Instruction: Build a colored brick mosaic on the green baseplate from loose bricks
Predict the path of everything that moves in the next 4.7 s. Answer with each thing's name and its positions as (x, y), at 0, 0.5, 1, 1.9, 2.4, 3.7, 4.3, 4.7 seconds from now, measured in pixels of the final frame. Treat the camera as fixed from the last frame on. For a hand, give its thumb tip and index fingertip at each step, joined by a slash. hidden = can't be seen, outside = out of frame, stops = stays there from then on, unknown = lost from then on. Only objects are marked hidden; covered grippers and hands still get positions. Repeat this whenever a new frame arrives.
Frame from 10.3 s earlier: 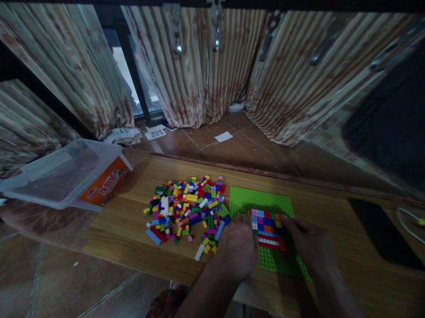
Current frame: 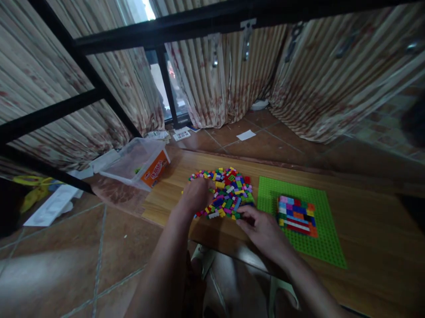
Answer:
left hand: (210, 195)/(217, 192) (212, 197)/(218, 191) (208, 185)/(212, 184) (197, 168)/(201, 166) (201, 168)/(203, 167) (195, 189)/(199, 185) (232, 192)/(234, 191) (237, 191)/(237, 195)
right hand: (239, 220)/(234, 214) (244, 212)/(240, 209) (238, 211)/(231, 211) (216, 218)/(214, 222) (217, 217)/(214, 216) (220, 212)/(216, 214) (233, 192)/(231, 198) (237, 192)/(235, 201)

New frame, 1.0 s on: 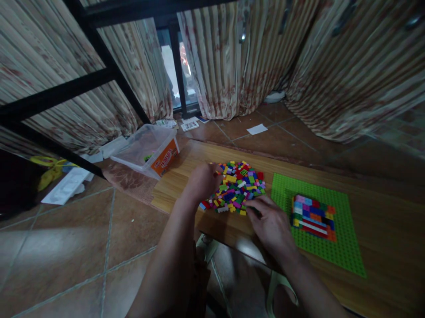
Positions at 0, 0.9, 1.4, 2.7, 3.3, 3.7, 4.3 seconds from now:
long white brick: hidden hidden hidden hidden (240, 184) (246, 185) (251, 187)
left hand: (220, 178)/(224, 177) (211, 159)/(213, 157) (214, 159)/(216, 158) (205, 180)/(209, 177) (247, 187)/(249, 186) (253, 186)/(252, 190) (260, 186)/(253, 190)
right hand: (249, 207)/(242, 206) (225, 212)/(223, 215) (226, 211)/(223, 210) (230, 206)/(226, 208) (248, 187)/(244, 193) (252, 187)/(248, 197) (258, 186)/(252, 198)

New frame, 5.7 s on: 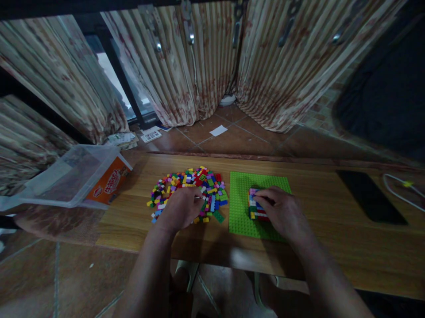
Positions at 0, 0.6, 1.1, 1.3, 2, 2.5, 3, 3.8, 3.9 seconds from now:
right hand: (256, 196)/(253, 198) (252, 196)/(250, 198) (254, 191)/(258, 189) (252, 192)/(255, 189) (250, 193)/(252, 189) (250, 193)/(251, 190) (277, 180)/(285, 168) (277, 181)/(281, 170) (278, 181)/(281, 170)

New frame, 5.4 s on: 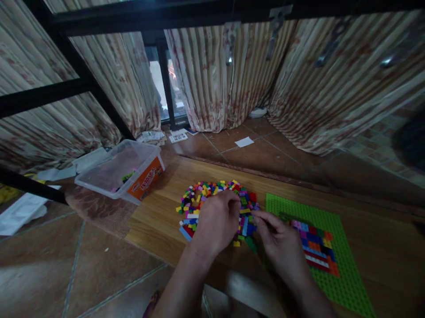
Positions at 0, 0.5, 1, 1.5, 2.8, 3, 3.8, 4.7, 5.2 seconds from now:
right hand: (256, 220)/(250, 214) (247, 214)/(242, 213) unknown

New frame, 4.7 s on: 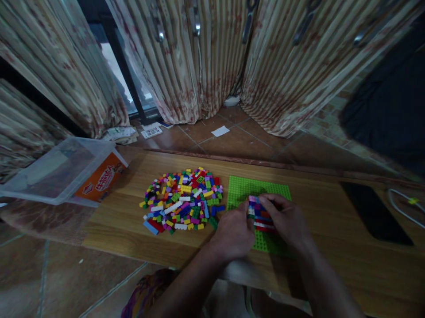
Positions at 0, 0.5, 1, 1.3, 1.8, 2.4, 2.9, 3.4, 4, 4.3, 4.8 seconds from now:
left hand: (251, 221)/(253, 206) (251, 221)/(253, 208) (240, 206)/(240, 193) (248, 204)/(251, 191) (255, 203)/(257, 194) (254, 202)/(254, 195) (253, 202)/(254, 196) (253, 203)/(254, 197) stops
right hand: (259, 198)/(257, 200) (251, 199)/(255, 203) (294, 196)/(301, 185) (298, 196)/(306, 184) (312, 193)/(317, 185) (309, 196)/(320, 183) (315, 195)/(320, 183) (312, 194)/(319, 183) (310, 196)/(318, 184) (308, 195)/(316, 183) (308, 195)/(311, 182)

